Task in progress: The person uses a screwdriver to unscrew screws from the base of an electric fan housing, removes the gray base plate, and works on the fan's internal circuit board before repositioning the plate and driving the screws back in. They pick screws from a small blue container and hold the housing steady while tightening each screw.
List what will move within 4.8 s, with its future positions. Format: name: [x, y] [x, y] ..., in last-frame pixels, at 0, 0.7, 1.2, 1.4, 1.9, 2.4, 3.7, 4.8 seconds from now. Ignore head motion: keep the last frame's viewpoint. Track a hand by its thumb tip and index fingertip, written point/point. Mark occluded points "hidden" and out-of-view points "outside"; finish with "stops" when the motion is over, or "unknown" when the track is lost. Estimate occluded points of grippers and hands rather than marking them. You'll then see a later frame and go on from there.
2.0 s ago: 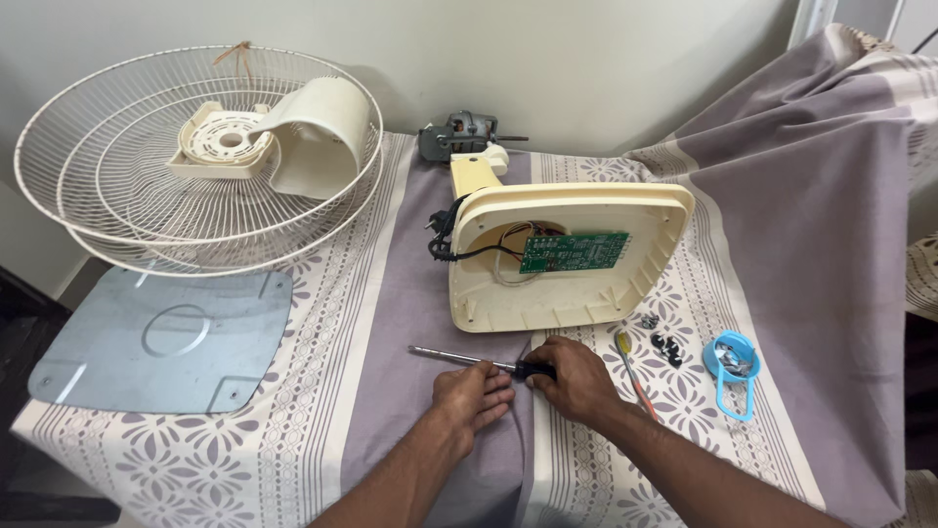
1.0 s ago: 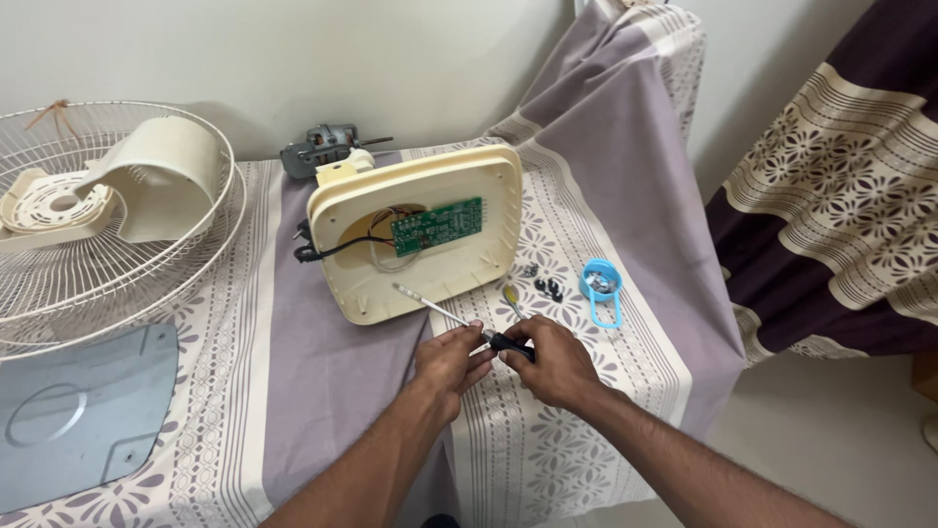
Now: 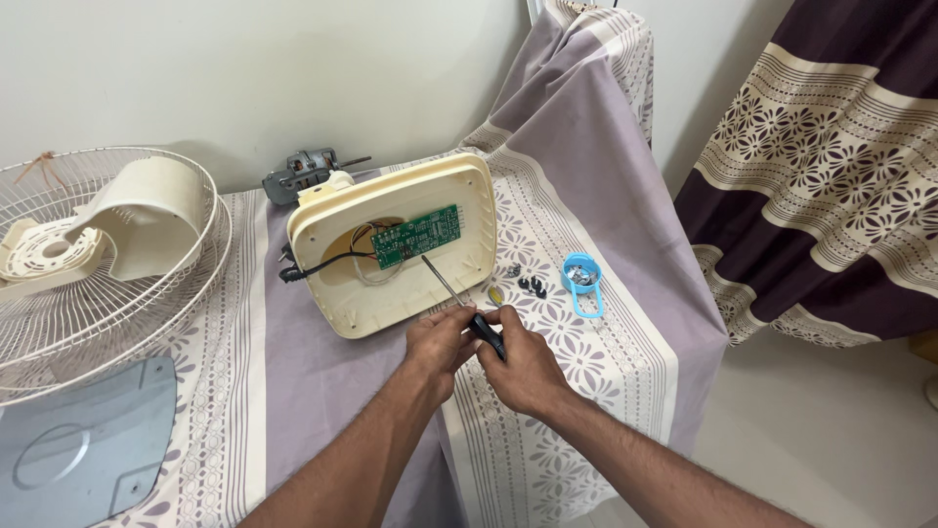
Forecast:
left hand: [471, 308]/[475, 311] [471, 313]/[472, 312] [469, 306]/[471, 306] [470, 300]/[471, 304] [469, 297]/[468, 299] [472, 293]/[475, 295] [473, 300]/[477, 297] [475, 301]/[463, 294]
right hand: [486, 348]/[491, 324] [481, 348]/[488, 325] [480, 357]/[495, 315] [488, 353]/[501, 319] [502, 320]/[475, 334] [481, 351]/[501, 289] [481, 339]/[501, 312] [476, 330]/[499, 310]

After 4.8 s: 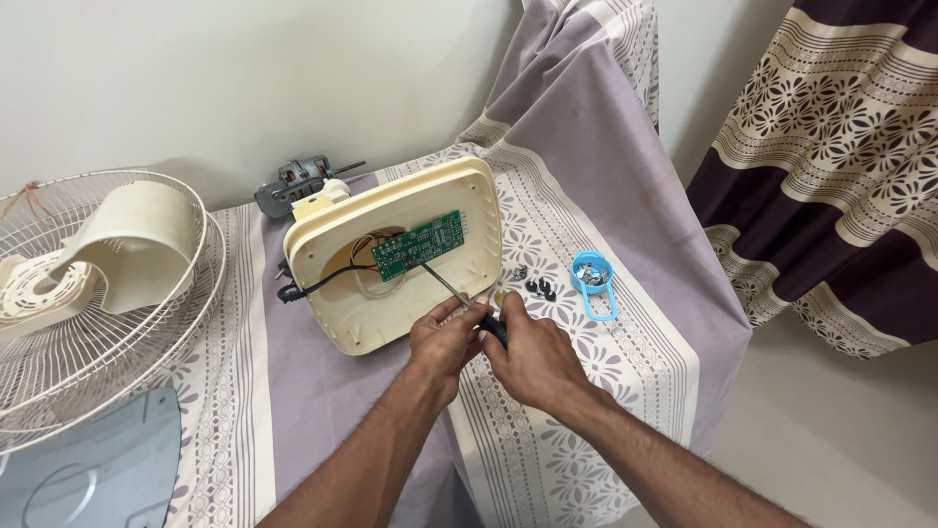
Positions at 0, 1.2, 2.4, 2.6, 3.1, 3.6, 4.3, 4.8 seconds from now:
black-handled screwdriver: [475, 312] [476, 308] [475, 350] [466, 366] [440, 382] [417, 385] stops
left hand: [482, 305]/[470, 297] [484, 303]/[466, 299] [462, 336]/[465, 337] [449, 350]/[455, 352] [403, 374]/[411, 380] [389, 389]/[393, 396] [394, 400]/[402, 406] [398, 400]/[405, 408]
right hand: [485, 338]/[507, 315] [488, 337]/[513, 327] [527, 373]/[535, 347] [525, 381]/[528, 356] [507, 377]/[503, 354] [486, 375]/[480, 352] [489, 379]/[482, 356] [489, 383]/[483, 354]

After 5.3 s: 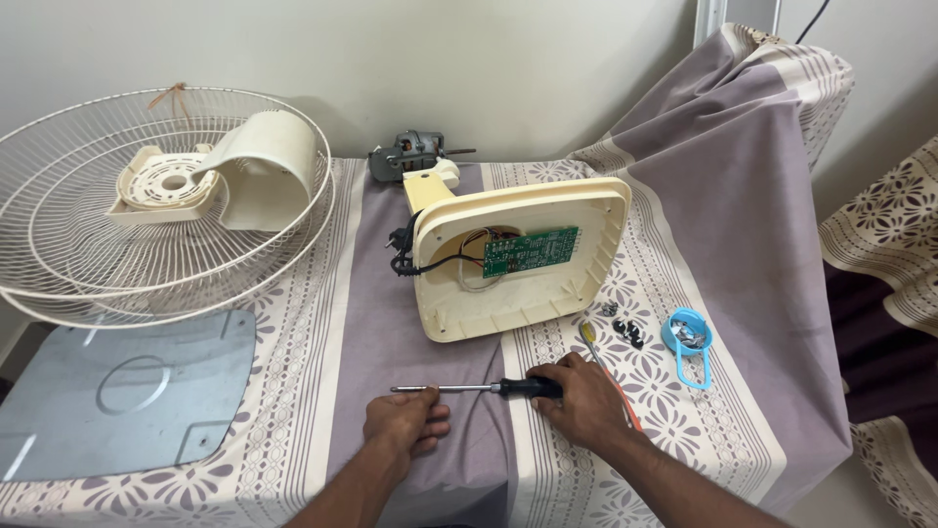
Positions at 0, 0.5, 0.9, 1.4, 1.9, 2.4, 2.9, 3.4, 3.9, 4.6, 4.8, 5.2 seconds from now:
gray metal base plate: [133, 386] [133, 386] [133, 386] [133, 386] [133, 386] [133, 386] [148, 385] [152, 395] [124, 372] [207, 332] [293, 326] [445, 319]
left hand: [433, 390]/[437, 402] [427, 387]/[422, 390] [429, 372]/[418, 370] [375, 364]/[369, 361] [222, 371]/[221, 369] [143, 390]/[120, 379] [119, 403]/[116, 388] [117, 412]/[135, 372] [124, 366]/[127, 344] [192, 286]/[181, 273] [251, 277]/[238, 270] [354, 278]/[338, 273]
right hand: [537, 407]/[535, 376] [524, 380]/[531, 349] [504, 365]/[509, 343] [460, 357]/[468, 334] [333, 375]/[353, 356] [309, 386]/[346, 367] [337, 374]/[349, 375] [360, 378]/[373, 366] [385, 347]/[364, 335] [427, 299]/[442, 288] [480, 298]/[499, 282] [571, 294]/[583, 286]

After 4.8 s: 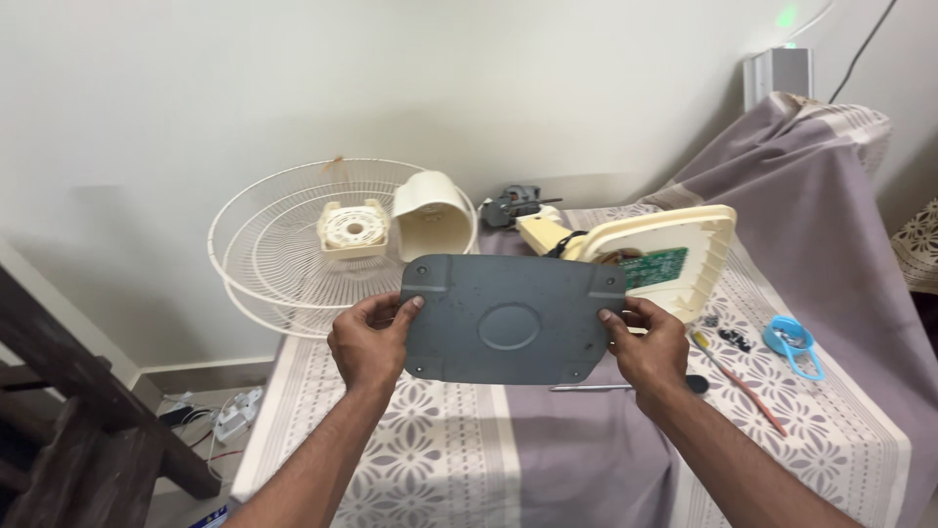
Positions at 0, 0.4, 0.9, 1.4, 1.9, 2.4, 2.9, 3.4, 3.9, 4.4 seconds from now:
gray metal base plate: [510, 323] [615, 315] [664, 317] [657, 297] [650, 291] [642, 291] [638, 291] [638, 293] [631, 294] [628, 294]
cream fan base housing: [652, 264] [652, 264] [652, 264] [652, 264] [652, 264] [652, 264] [652, 264] [652, 264] [652, 264] [639, 245]
left hand: [417, 304]/[400, 300] [502, 301]/[483, 299] [546, 310]/[526, 306] [561, 303]/[543, 303] [554, 306]/[538, 307] [541, 304]/[524, 306] [539, 302]/[521, 303] [541, 303]/[525, 304] [533, 307]/[519, 305] [533, 307]/[519, 306]
right hand: [603, 315]/[614, 303] [679, 311]/[685, 305] [714, 309]/[723, 303] [716, 284]/[724, 277] [696, 277]/[701, 270] [681, 278]/[687, 273] [678, 279]/[685, 276] [681, 281]/[687, 278] [676, 279]/[684, 275] [673, 280]/[683, 278]

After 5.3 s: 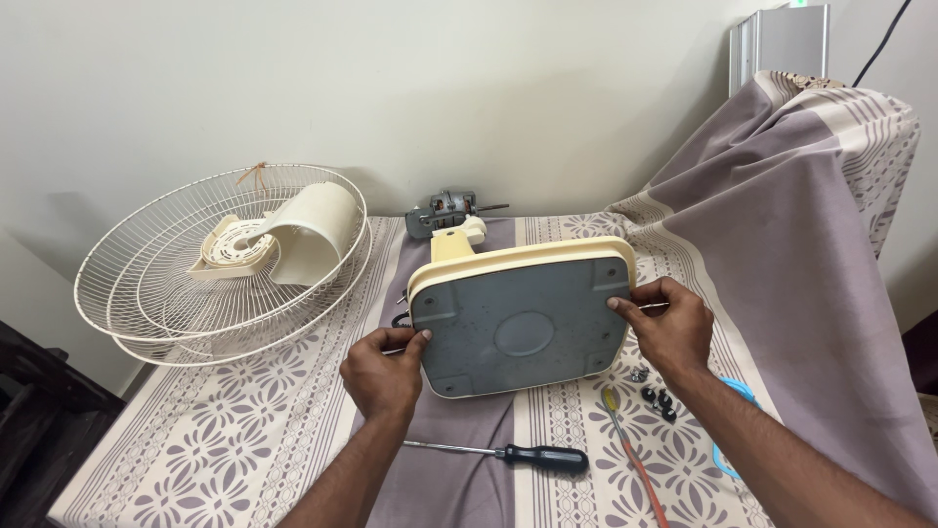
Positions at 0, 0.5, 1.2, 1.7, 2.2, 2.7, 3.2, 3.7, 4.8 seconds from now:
gray metal base plate: [523, 331] [519, 331] [501, 335] [502, 337] [502, 336] [495, 331] stops
cream fan base housing: [522, 277] [518, 277] [502, 281] [503, 281] [502, 280] [493, 275] stops
left hand: [425, 336]/[412, 337] [424, 338]/[393, 312] [406, 335]/[386, 305] [404, 334]/[381, 303] [412, 335]/[369, 313] [509, 355]/[502, 351] [583, 389]/[577, 382] [648, 405]/[647, 397] [630, 405]/[633, 390]
right hand: [614, 305]/[631, 302] [608, 302]/[643, 291] [595, 315]/[615, 291] [590, 316]/[616, 287] [592, 315]/[621, 289] [583, 363]/[588, 358] [627, 403]/[635, 398] [687, 418]/[688, 408] [647, 391]/[647, 392]

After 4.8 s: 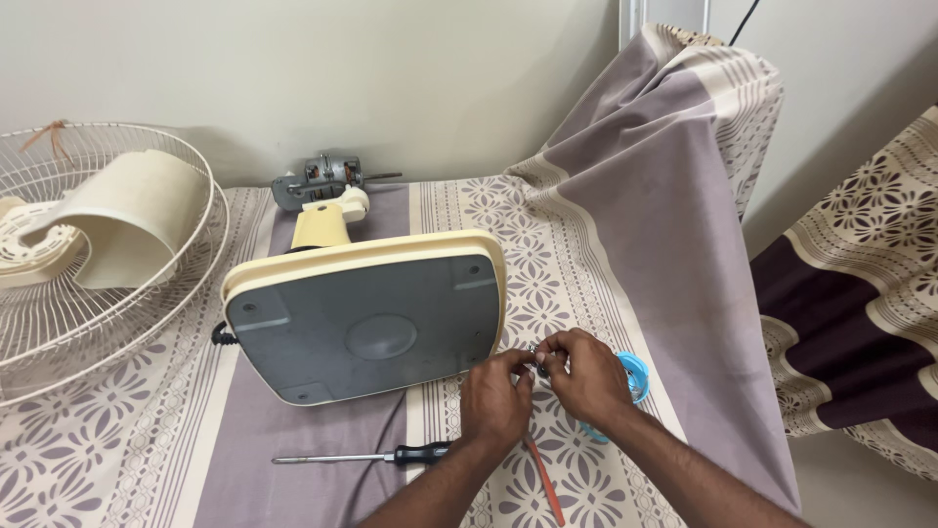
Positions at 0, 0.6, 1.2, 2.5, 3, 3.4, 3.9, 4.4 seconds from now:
small metal screw: [536, 356] [510, 332] [496, 324] [485, 268] [487, 266] stops
left hand: [528, 374]/[532, 358] [508, 340]/[500, 336] [489, 336]/[492, 327] [469, 280]/[455, 226] stops
right hand: [545, 358]/[546, 357] [517, 332]/[519, 322] [502, 336]/[505, 321] [490, 278]/[492, 267] [491, 275]/[493, 264] [490, 275]/[490, 266] [495, 274]/[503, 277] [493, 269]/[501, 278]

